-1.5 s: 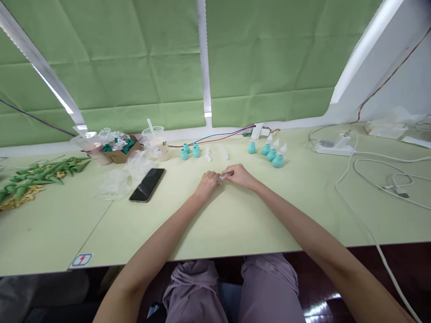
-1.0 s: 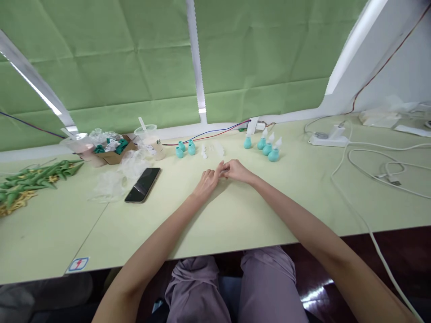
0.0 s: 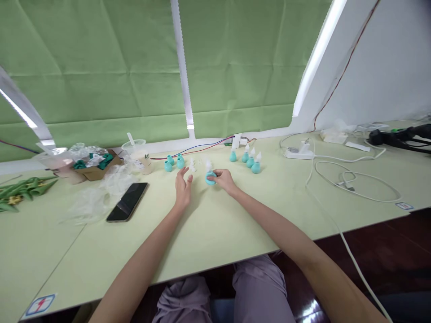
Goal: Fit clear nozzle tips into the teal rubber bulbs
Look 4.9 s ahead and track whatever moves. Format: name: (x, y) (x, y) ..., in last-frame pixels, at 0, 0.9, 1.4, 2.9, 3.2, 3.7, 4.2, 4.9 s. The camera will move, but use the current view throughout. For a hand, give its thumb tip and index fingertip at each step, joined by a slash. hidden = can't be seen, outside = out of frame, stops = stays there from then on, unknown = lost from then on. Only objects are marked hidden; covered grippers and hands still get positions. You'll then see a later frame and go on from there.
teal rubber bulb with nozzle: (210, 178) (225, 163) (233, 158) (236, 161) stops
white nozzle base: (193, 170) (193, 170) (193, 170) hidden (193, 175) (196, 178) (185, 176) (188, 178)
left hand: (191, 175)/(187, 168) (182, 175)/(184, 174) (186, 177)/(188, 176) (182, 181)/(181, 175) (192, 178)/(192, 176) (196, 181)/(194, 177) (186, 178)/(184, 176) (188, 180)/(186, 177)
right hand: (206, 178)/(208, 176) (221, 164)/(224, 161) (231, 161)/(234, 159) (192, 171)/(191, 170) (192, 178)/(192, 177) (234, 168)/(232, 167) (234, 170)/(232, 168) (207, 164)/(205, 164)

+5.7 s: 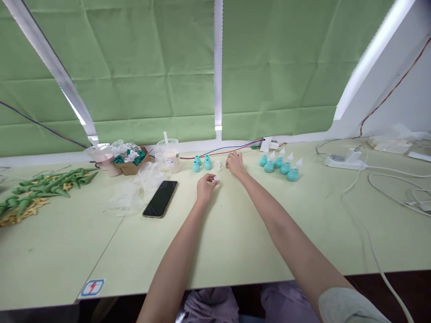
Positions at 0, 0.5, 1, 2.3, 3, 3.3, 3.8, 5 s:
white nozzle base: (216, 179) (231, 186) (233, 186) (236, 186) (233, 184) (227, 182) (221, 178) (224, 174)
small clear nozzle tip: (228, 165) (236, 184) (238, 184) (241, 187) hidden hidden hidden hidden
left hand: (218, 181)/(217, 178) (233, 189)/(232, 185) (237, 188)/(237, 185) (237, 187)/(242, 185) (237, 185)/(236, 181) (230, 184)/(228, 180) (222, 179)/(225, 178) (209, 163)/(206, 158)
right hand: (227, 164)/(226, 165) (234, 180)/(235, 182) (237, 181)/(237, 184) (243, 188)/(241, 186) (255, 176)/(254, 174) (270, 177)/(268, 177) (261, 174)/(257, 175) (258, 176)/(253, 177)

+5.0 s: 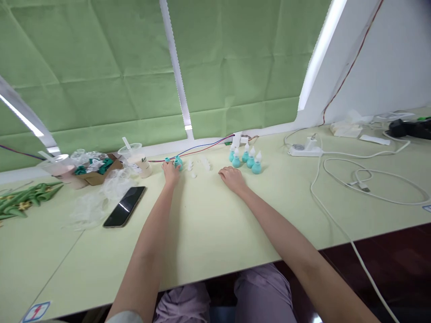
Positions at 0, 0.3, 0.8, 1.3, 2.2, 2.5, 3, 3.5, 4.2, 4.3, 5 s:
white nozzle base: (193, 175) (193, 175) (199, 172) (206, 169) (196, 184) stops
small clear nozzle tip: hidden hidden hidden (217, 167) (196, 182) stops
left hand: (178, 165)/(175, 161) (178, 163)/(175, 158) (206, 168)/(208, 161) (207, 171)/(208, 168) (199, 187)/(196, 184) (200, 187)/(197, 184) (197, 185)/(197, 182) (196, 184)/(194, 181) (197, 186)/(199, 181) stops
right hand: (223, 174)/(220, 175) (223, 174)/(220, 175) (223, 174)/(219, 174) (220, 168)/(217, 168) (200, 184)/(197, 181) (199, 183)/(197, 184) (198, 184)/(196, 183) (196, 186)/(195, 181) (198, 185)/(196, 184) stops

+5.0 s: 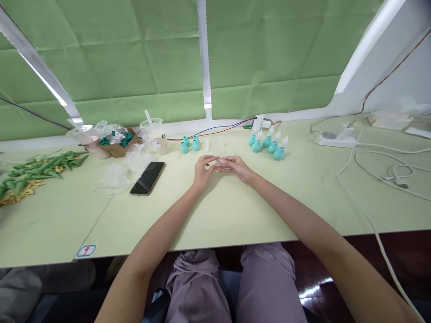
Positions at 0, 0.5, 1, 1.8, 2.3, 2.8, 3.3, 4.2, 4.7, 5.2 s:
teal rubber bulb: (185, 148) (185, 148) (185, 148) (185, 148) (185, 148) (185, 148) (185, 148) (185, 148) (185, 144) (195, 148)
white nozzle base: (218, 162) (216, 164) (200, 154) (215, 163) (217, 163) (221, 166) (223, 167) (221, 162) (223, 156) (226, 159)
small clear nozzle tip: (219, 161) (217, 163) (202, 153) hidden hidden hidden hidden hidden hidden hidden
clear nozzle cap: (223, 144) (223, 144) (210, 149) (219, 162) (221, 162) (224, 165) (226, 167) (225, 158) (229, 153) (230, 156)
left hand: (219, 163)/(220, 158) (218, 164)/(219, 160) (200, 153)/(202, 150) (214, 162)/(216, 163) (216, 163)/(218, 164) (220, 167)/(221, 168) (222, 169)/(222, 175) (217, 160)/(217, 157) (189, 143)/(179, 136) (198, 149)/(200, 141)
right hand: (220, 161)/(216, 161) (218, 161)/(214, 163) (210, 155)/(208, 151) (221, 159)/(222, 159) (220, 162)/(220, 160) (225, 166)/(225, 166) (228, 168)/(229, 170) (221, 163)/(218, 159) (226, 155)/(223, 154) (225, 156)/(223, 156)

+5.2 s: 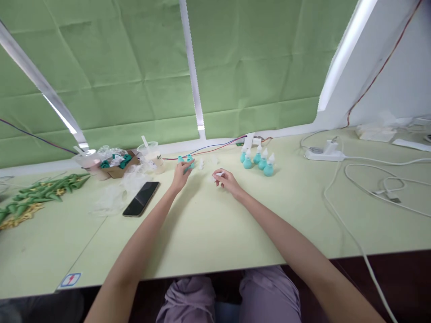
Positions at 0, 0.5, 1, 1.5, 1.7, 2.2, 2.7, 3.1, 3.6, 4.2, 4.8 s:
teal rubber bulb: (188, 167) (201, 183) (203, 187) (208, 196) (206, 194) (205, 192) (204, 191) (205, 191) (206, 184) (233, 176) (229, 178)
white nozzle base: (215, 178) (210, 180) (210, 186) (211, 194) (211, 193) (211, 192) (209, 182) (210, 182) (209, 176) (235, 168) (226, 171)
clear nozzle cap: (219, 175) (216, 179) (214, 185) (214, 192) (214, 191) (213, 184) (212, 176) (213, 176) (210, 171) (236, 163) (224, 168)
left hand: (190, 168)/(192, 160) (207, 184)/(207, 181) (206, 189)/(207, 184) (210, 197)/(210, 191) (211, 196)/(211, 187) (210, 194)/(209, 179) (203, 183)/(204, 176) (205, 182)/(204, 174) (194, 177)/(196, 173) (186, 174)/(190, 174) (192, 178)/(197, 181)
right hand: (213, 175)/(213, 175) (213, 180)/(211, 178) (210, 188)/(210, 186) (211, 195)/(211, 193) (210, 192)/(210, 191) (209, 192)/(208, 185) (208, 178)/(206, 177) (207, 178)/(205, 180) (203, 188)/(202, 181) (229, 172)/(231, 168) (230, 184)/(227, 176)

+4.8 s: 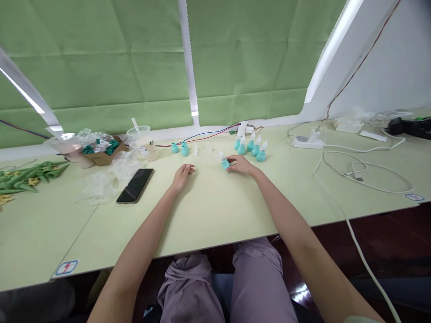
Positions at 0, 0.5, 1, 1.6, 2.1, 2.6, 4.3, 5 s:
teal rubber bulb: (226, 164) (229, 160) (230, 159) (230, 158) (236, 154) (240, 151) (247, 154) (245, 152)
white nozzle base: (222, 158) (231, 153) (231, 150) (232, 150) (236, 146) (242, 143) (249, 147) (247, 144)
clear nozzle cap: (220, 154) (232, 147) (232, 145) (232, 145) (236, 141) (244, 139) (251, 143) (248, 140)
right hand: (226, 170)/(223, 163) (225, 166)/(225, 159) (224, 160)/(225, 158) (225, 159)/(225, 157) (228, 156)/(231, 156) (234, 150)/(235, 150) (240, 157)/(248, 149) (241, 148)/(253, 135)

